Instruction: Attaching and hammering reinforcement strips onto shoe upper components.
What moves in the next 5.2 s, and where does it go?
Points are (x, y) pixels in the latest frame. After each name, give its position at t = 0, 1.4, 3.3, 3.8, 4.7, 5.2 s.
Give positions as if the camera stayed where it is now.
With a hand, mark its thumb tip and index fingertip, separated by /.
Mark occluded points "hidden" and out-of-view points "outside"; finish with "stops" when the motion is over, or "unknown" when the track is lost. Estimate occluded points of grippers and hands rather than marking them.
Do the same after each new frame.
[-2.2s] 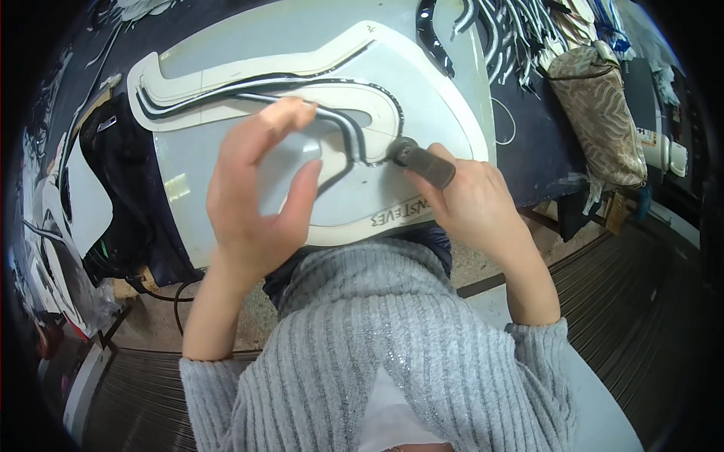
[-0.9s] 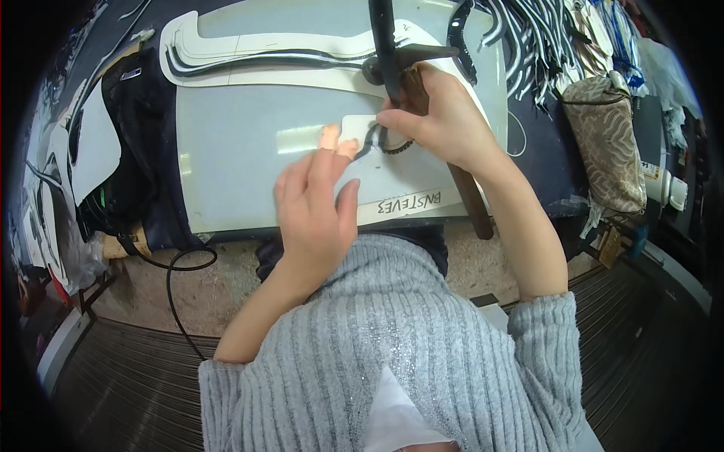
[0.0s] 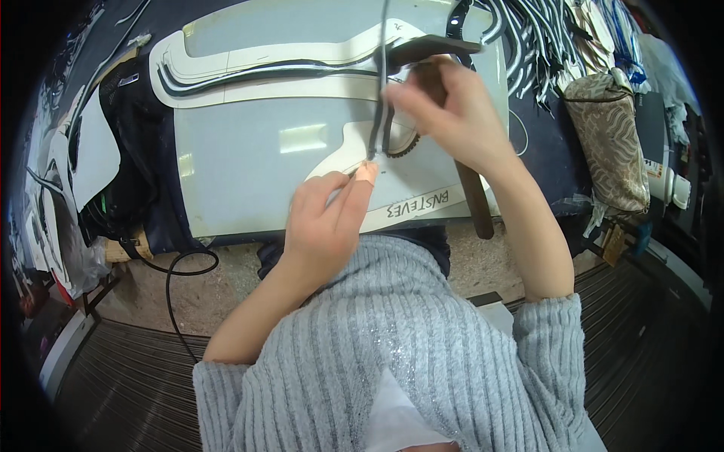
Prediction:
hammer with wooden handle: (428, 70) (413, 169) (408, 168) (398, 176) (385, 183) (382, 180)
black and white striped strip: (384, 73) (376, 86) stops
left hand: (354, 199)/(361, 168) (353, 206)/(358, 178) (341, 202)/(342, 179) (337, 208)/(336, 184) (337, 205)/(337, 182) (335, 207)/(331, 184)
right hand: (385, 100)/(409, 100) (417, 172)/(420, 157) (396, 185)/(414, 173) (393, 190)/(409, 182) (382, 196)/(404, 189) (377, 194)/(393, 186)

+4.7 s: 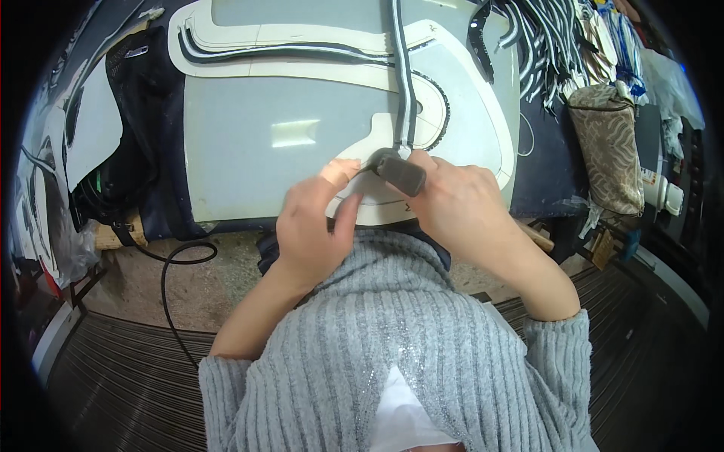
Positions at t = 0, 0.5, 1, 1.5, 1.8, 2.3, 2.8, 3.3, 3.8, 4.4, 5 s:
hammer with wooden handle: (403, 173) (399, 170) (385, 172) (395, 161) (382, 177) (385, 172) (390, 163) (390, 171) (406, 153) (395, 172) (433, 137)
white curved shoe upper piece: (371, 139) (370, 136) (370, 138) (373, 133) (373, 137) (375, 133) (378, 126) (375, 136) (372, 130) (371, 134) (364, 141)
left hand: (352, 193)/(356, 168) (349, 195)/(351, 170) (348, 201)/(349, 179) (341, 209)/(339, 190) (344, 218)/(351, 197) (342, 219)/(348, 202) (340, 220)/(340, 210) (340, 190)/(327, 160) (346, 176)/(324, 143) (338, 202)/(334, 182) (319, 179)/(292, 152)
right hand: (399, 185)/(421, 180) (394, 183)/(409, 177) (389, 186)/(412, 179) (389, 182)/(409, 173) (382, 190)/(406, 182) (376, 189)/(402, 178) (372, 175)/(396, 163) (392, 180)/(411, 172) (392, 171)/(399, 167) (391, 179)/(415, 177) (406, 156)/(409, 147)

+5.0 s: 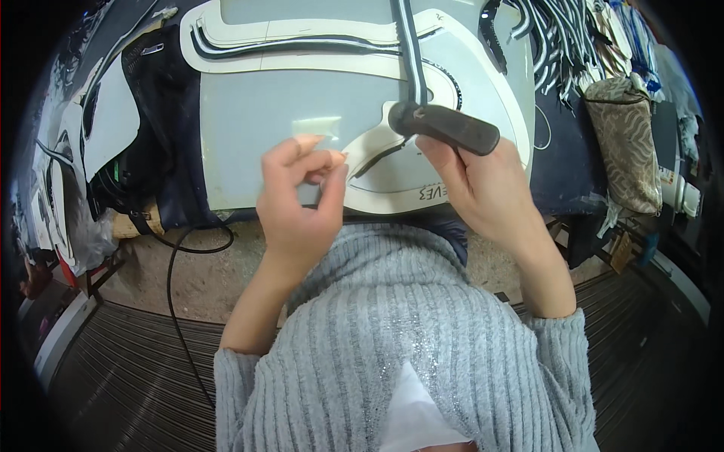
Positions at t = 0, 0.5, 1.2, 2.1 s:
hammer with wooden handle: (447, 127) (438, 139) (435, 139) (398, 163)
left hand: (334, 169)/(306, 141) (357, 169)/(332, 133) (361, 164)/(340, 132) (356, 170)/(327, 135)
right hand: (419, 146)/(423, 137) (416, 149)/(408, 134) (415, 149)/(410, 137) (404, 168)/(429, 166)

